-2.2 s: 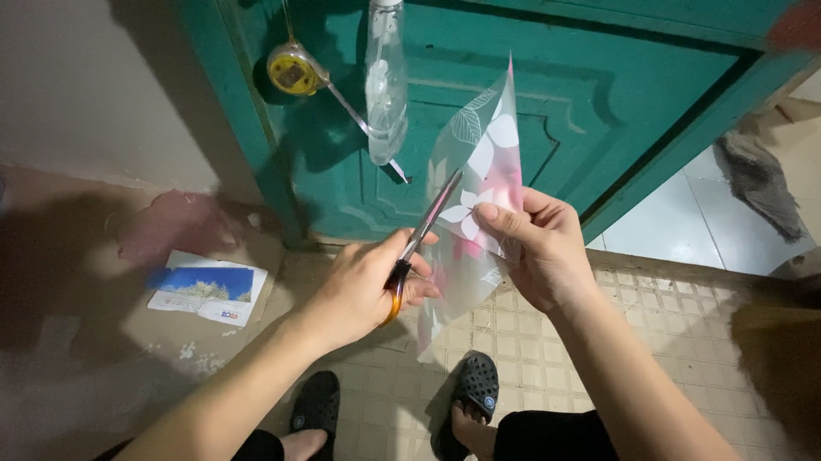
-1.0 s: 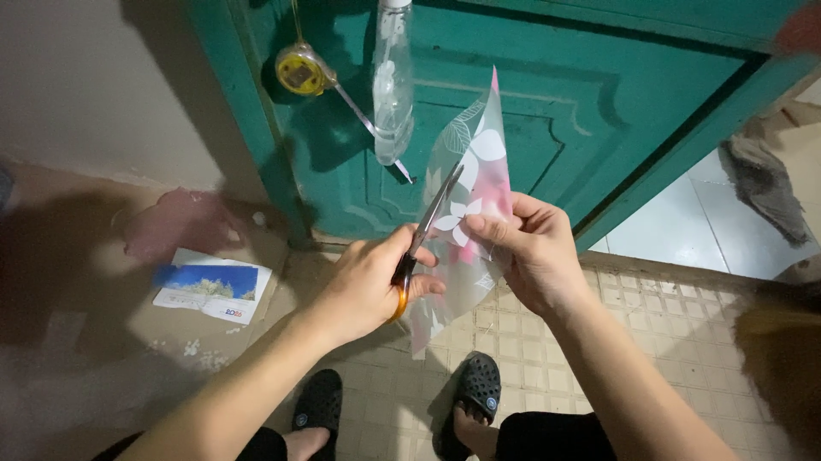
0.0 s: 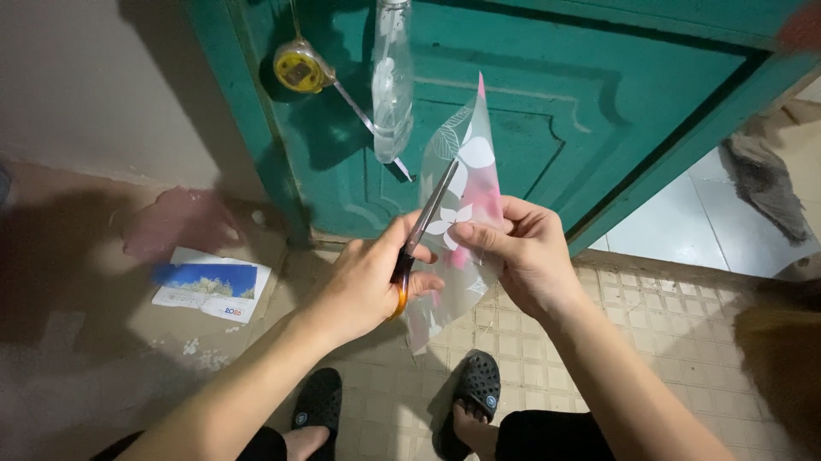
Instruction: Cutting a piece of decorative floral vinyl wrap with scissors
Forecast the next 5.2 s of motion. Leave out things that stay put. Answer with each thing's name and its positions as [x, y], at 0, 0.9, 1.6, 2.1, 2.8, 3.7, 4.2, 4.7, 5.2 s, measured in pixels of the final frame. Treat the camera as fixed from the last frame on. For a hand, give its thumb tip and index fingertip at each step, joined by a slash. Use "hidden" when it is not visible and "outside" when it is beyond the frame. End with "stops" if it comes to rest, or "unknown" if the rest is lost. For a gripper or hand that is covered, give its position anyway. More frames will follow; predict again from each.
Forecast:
orange-handled scissors: [410, 245] [409, 241] [407, 240] [406, 241] [407, 248] [425, 273] [433, 292] [432, 287] [424, 281]
translucent floral vinyl sheet: [458, 218] [455, 220] [445, 225] [442, 230] [443, 247] [466, 264] [475, 274] [495, 272] [483, 268]
left hand: [447, 282]/[430, 218] [449, 284]/[425, 208] [448, 277]/[417, 203] [440, 276]/[410, 208] [445, 282]/[421, 221] [466, 311]/[441, 276] [452, 322]/[448, 298] [472, 334]/[451, 290] [467, 325]/[440, 284]
right hand: [444, 226]/[455, 213] [435, 234]/[449, 219] [429, 243]/[443, 226] [423, 248]/[437, 231] [430, 254]/[443, 219] [469, 265]/[431, 194] [487, 268]/[447, 219] [511, 224]/[508, 201] [481, 225]/[503, 213]

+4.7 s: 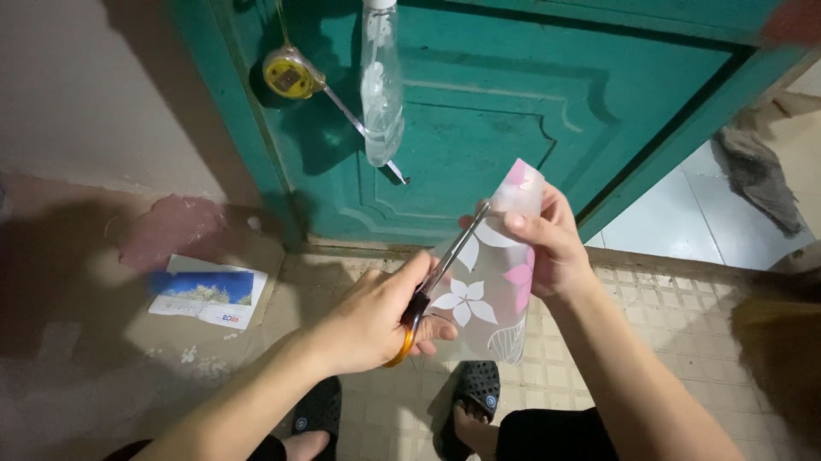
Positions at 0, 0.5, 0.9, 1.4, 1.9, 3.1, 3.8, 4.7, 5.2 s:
orange-handled scissors: [427, 289] [419, 284] [417, 280] [415, 277] [414, 274] [362, 233] [345, 218] [347, 220] [340, 217]
translucent floral vinyl sheet: [489, 273] [478, 269] [477, 268] [473, 269] [467, 272] [470, 252] [456, 256] stops
left hand: [467, 335]/[446, 291] [462, 326]/[435, 286] [456, 321]/[431, 281] [458, 325]/[432, 282] [451, 318]/[429, 282] [406, 247]/[392, 216] [393, 230]/[372, 198] [394, 230]/[374, 202] [387, 229]/[363, 201]
right hand: [504, 225]/[500, 202] [475, 226]/[496, 214] [473, 226]/[496, 211] [459, 229]/[483, 215] [457, 233]/[477, 219] [492, 185]/[511, 195] [504, 181]/[507, 210] [482, 213]/[494, 216] [482, 222]/[491, 212]

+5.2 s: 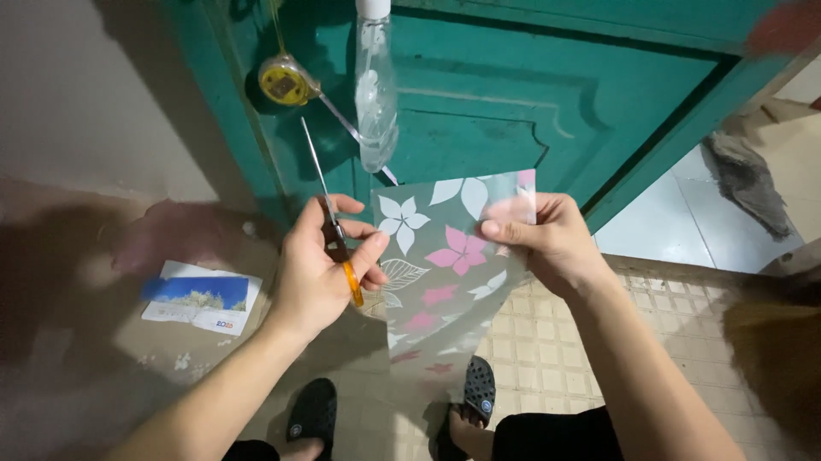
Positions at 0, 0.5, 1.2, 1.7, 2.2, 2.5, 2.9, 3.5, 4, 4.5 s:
orange-handled scissors: [335, 224] [338, 223] [338, 216] [352, 228] [383, 263] [391, 272] [409, 304] [406, 302] stops
translucent floral vinyl sheet: [445, 260] [466, 250] [418, 242] [431, 234] [495, 253] [525, 252] [537, 246] [533, 246] stops
left hand: [381, 235]/[358, 208] [382, 237]/[357, 209] [381, 228]/[361, 211] [393, 240]/[367, 210] [413, 288]/[404, 252] [427, 299]/[415, 282] [437, 345]/[442, 298] [433, 345]/[436, 298] [423, 332]/[433, 298] [428, 335]/[432, 295]
right hand: [475, 229]/[484, 219] [492, 198]/[504, 193] [433, 242]/[434, 238] [479, 185]/[485, 220] [510, 191]/[536, 209] [549, 195]/[582, 224] [566, 199]/[604, 224] [560, 202]/[579, 214] [556, 204]/[572, 214] [558, 202]/[571, 212]

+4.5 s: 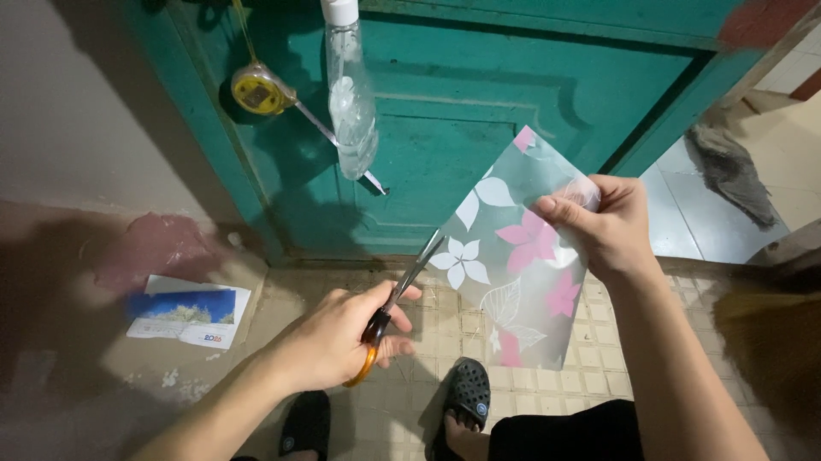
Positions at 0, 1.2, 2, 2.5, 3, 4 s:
translucent floral vinyl sheet: [513, 248] [510, 247] [503, 250] [500, 253] [491, 258] [476, 269]
left hand: [414, 344]/[418, 302] [412, 339]/[416, 298] [409, 336]/[414, 297] [399, 331]/[416, 296] [400, 332]/[403, 308] [412, 328]/[405, 299]
right hand: [540, 203]/[553, 213] [534, 204]/[546, 210] [526, 210]/[539, 215] [523, 214]/[534, 218] [512, 221]/[522, 221] [492, 232]/[502, 231]

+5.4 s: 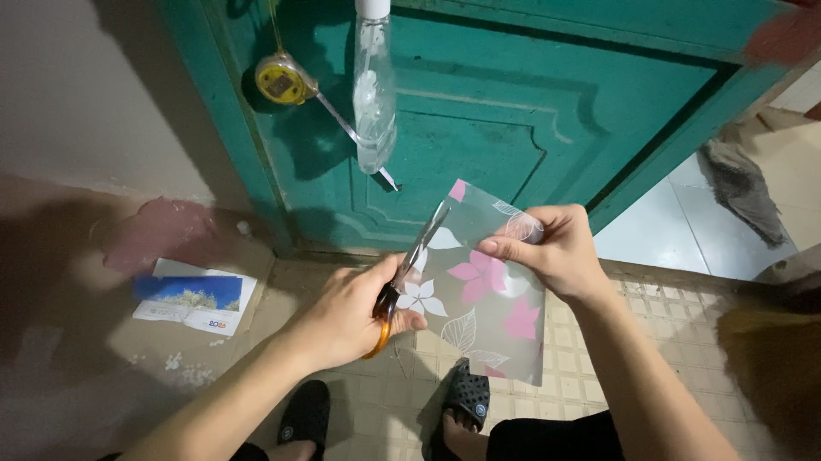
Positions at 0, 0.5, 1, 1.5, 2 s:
translucent floral vinyl sheet: [473, 282] [471, 282] [468, 285] [462, 290] [455, 296]
right hand: [476, 248]/[493, 243] [470, 249]/[487, 244] [463, 254]/[480, 247] [457, 259]/[474, 253] [454, 265]/[460, 257]

